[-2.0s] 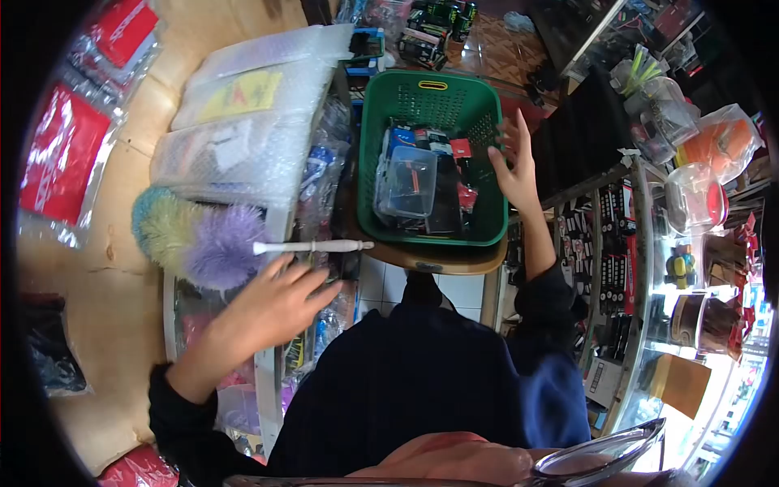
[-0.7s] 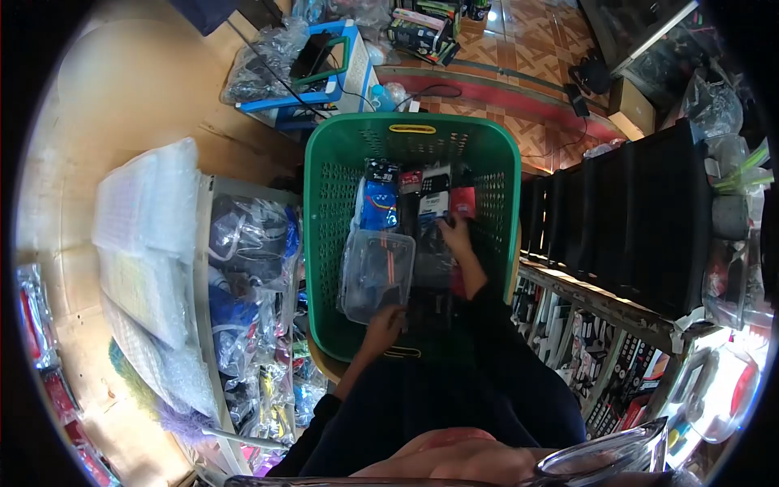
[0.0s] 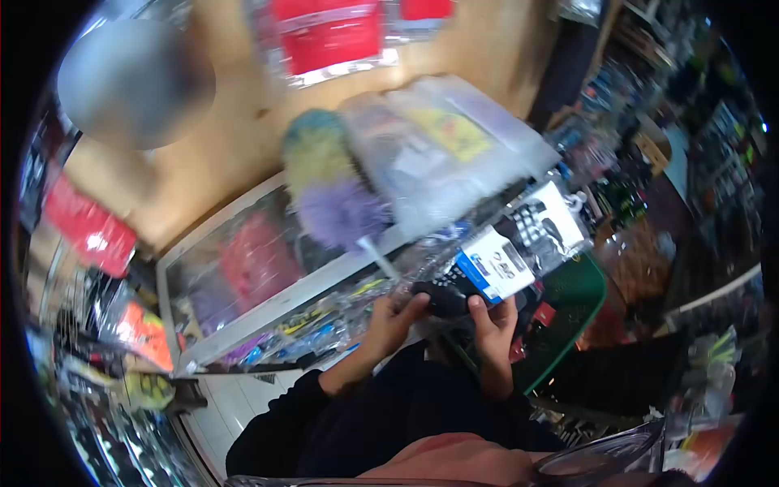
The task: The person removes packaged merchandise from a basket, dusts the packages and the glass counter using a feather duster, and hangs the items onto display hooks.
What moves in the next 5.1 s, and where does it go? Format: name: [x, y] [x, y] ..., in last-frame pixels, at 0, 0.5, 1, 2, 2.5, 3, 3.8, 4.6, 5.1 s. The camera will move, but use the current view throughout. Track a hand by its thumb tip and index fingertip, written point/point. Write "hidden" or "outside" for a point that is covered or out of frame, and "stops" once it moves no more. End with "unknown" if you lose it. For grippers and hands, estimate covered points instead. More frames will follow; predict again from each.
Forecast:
multicolored feather duster: [336, 201] [330, 195] [289, 285] [280, 312] [322, 290] [311, 295] [379, 245] [259, 256] [249, 267]
black futsal sock pack with white and blue label: [497, 262] [271, 263] [298, 229] [290, 239] [263, 269] [268, 267] [242, 219] [230, 214] [222, 211]
left hand: [424, 298]/[428, 293] [226, 297]/[217, 282] [232, 319]/[217, 301] [233, 318]/[217, 301] [234, 320]/[218, 300] [267, 299]/[252, 263] [201, 247]/[232, 236] [199, 250]/[220, 235] [186, 253]/[203, 239]
right hand: [469, 299]/[484, 272] [365, 250]/[358, 216] [345, 347]/[329, 335] [344, 380]/[325, 370] [365, 369]/[354, 352] [359, 379]/[345, 365] [368, 355]/[376, 343] [295, 351]/[279, 340] [301, 343]/[278, 329]

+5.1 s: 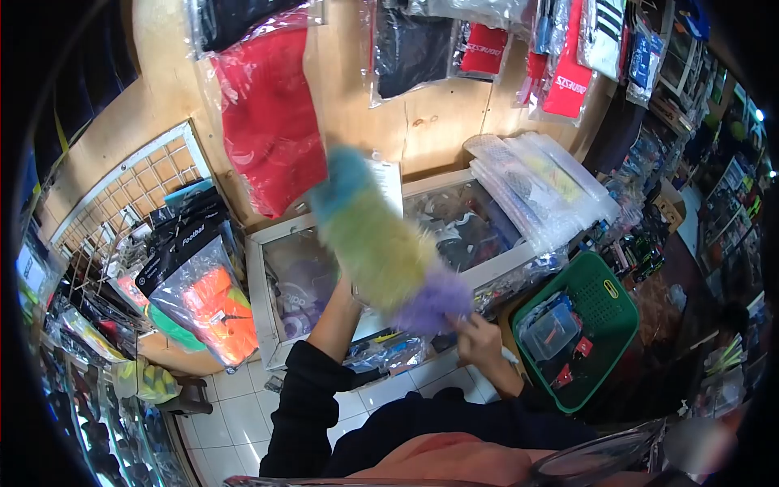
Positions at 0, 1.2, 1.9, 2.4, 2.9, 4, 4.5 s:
multicolored feather duster: [392, 258] [463, 219] stops
black futsal sock pack with white and blue label: [385, 195] [663, 80] [632, 22] [622, 21] hidden hidden hidden
long black TopStar sock pack with red header: hidden hidden hidden hidden [596, 314] [566, 340] [572, 339]
left hand: [357, 220]/[389, 211] [665, 95]/[676, 57] outside [610, 7]/[623, 12] unknown
right hand: [462, 329]/[447, 313] [669, 74]/[678, 60] [645, 10]/outside [631, 27]/[634, 12] unknown

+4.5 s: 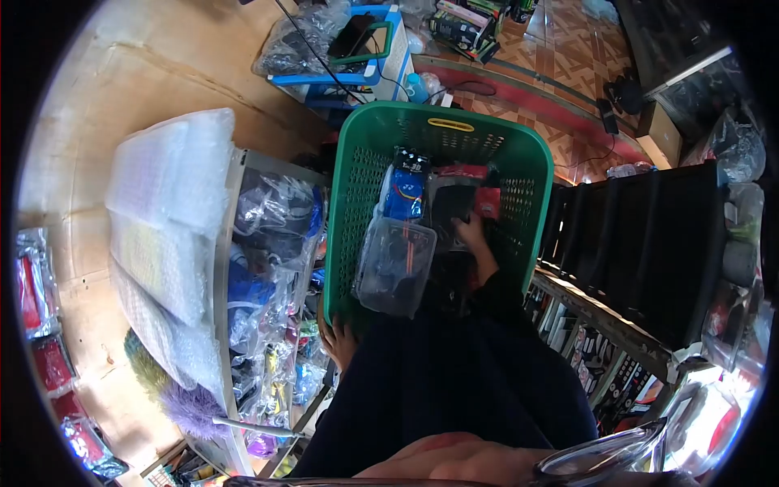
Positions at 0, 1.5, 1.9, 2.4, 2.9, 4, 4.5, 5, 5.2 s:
multicolored feather duster: [180, 399] [180, 399] [176, 395] [242, 460] [212, 442] [210, 439] [217, 436] [222, 439] [246, 457]
long black TopStar sock pack with red header: [453, 225] [217, 471] [212, 449] [197, 415] [208, 427] [208, 435] [208, 437] [209, 438] [201, 424]
left hand: [357, 331]/[346, 317] outside outside [233, 471]/[219, 473] [233, 471]/[219, 472] [234, 473]/[221, 473] [234, 475]/[222, 472] stops
right hand: [450, 218]/[460, 208] [203, 460]/[185, 448] [239, 432]/[218, 424] [289, 474]/[270, 477] [272, 473]/[255, 473] [269, 468]/[253, 468] [280, 466]/[264, 466] [282, 471]/[271, 466] [295, 473]/[280, 473]

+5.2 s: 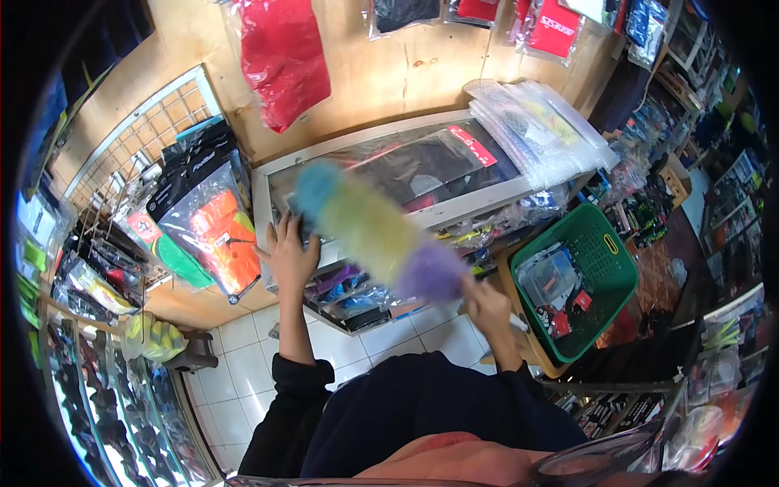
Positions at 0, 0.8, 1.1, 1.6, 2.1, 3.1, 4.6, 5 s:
multicolored feather duster: [383, 241] [508, 198] [545, 219] [450, 215] [451, 188] [419, 210] [394, 219] [428, 214]
long black TopStar sock pack with red header: [396, 174] [390, 182] [386, 153] [376, 191] [376, 191] [363, 194] [416, 172] [366, 193]
left hand: [309, 237]/[295, 220] [351, 178]/[343, 164] [354, 147]/[347, 145] [359, 249]/[347, 228] [334, 270]/[324, 242] stops
right hand: [470, 293]/[466, 275] [521, 269]/[520, 259] [541, 297]/[533, 292] [483, 297]/[486, 281] [477, 265]/[480, 251] [460, 288]/[459, 276] [455, 278]/[454, 268] [474, 289]/[475, 276]

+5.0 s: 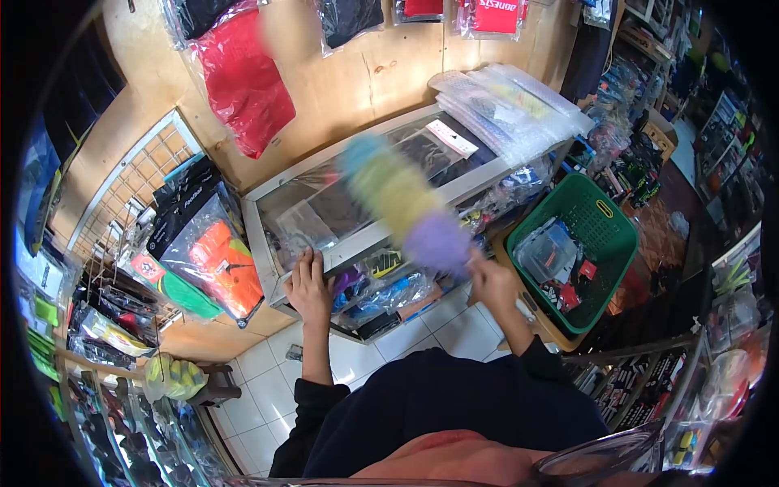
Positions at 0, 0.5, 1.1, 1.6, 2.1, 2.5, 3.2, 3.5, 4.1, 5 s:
multicolored feather duster: [409, 209] [480, 197] [404, 214] [485, 156] [446, 128] [445, 131] [463, 121] [472, 130] stops
long black TopStar sock pack with red header: [347, 201] [371, 192] [400, 165] [370, 188] [374, 179] [372, 179] [353, 67] [449, 15] outside outside
left hand: [329, 279]/[317, 253] [330, 280]/[318, 253] [329, 279]/[317, 252] [335, 279]/[318, 251] [431, 188]/[420, 160] [426, 160]/[417, 149] [354, 26]/[351, 26] outside unknown
right hand: [467, 273]/[466, 261] [497, 278]/[497, 265] [476, 261]/[476, 245] [522, 207]/[527, 199] [496, 161]/[497, 150] [496, 166]/[499, 156] [513, 142]/[523, 108] outside unknown

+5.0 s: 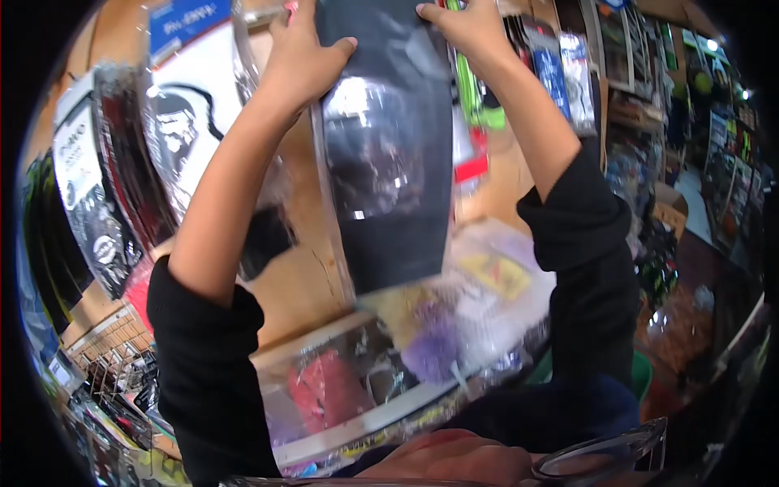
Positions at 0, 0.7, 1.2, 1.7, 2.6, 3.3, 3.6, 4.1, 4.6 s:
multicolored feather duster: [424, 335] [424, 335] [424, 335] [424, 335] [424, 335] [424, 335] [424, 335] [424, 335] [387, 365]
long black TopStar sock pack with red header: [383, 134] [389, 245] stops
blue Yonex sock pack: hidden [563, 382] [563, 382] [563, 382] [566, 380] [603, 380] [506, 421] [312, 416] [319, 408]
left hand: [343, 40]/outside [321, 458]/[343, 425] [490, 448]/[497, 441] [507, 434]/[509, 425] [503, 433]/[508, 421] [492, 448]/[500, 439] [416, 485]/[428, 475] [315, 451]/[305, 433] [319, 436]/[315, 421]
right hand: [424, 6]/outside [573, 437]/[594, 421] [593, 427]/[595, 419] [577, 397]/[577, 396] [568, 390]/[566, 391] [611, 397]/[607, 394] [526, 442]/[517, 432] [393, 405]/[402, 398] [402, 420]/[403, 399]

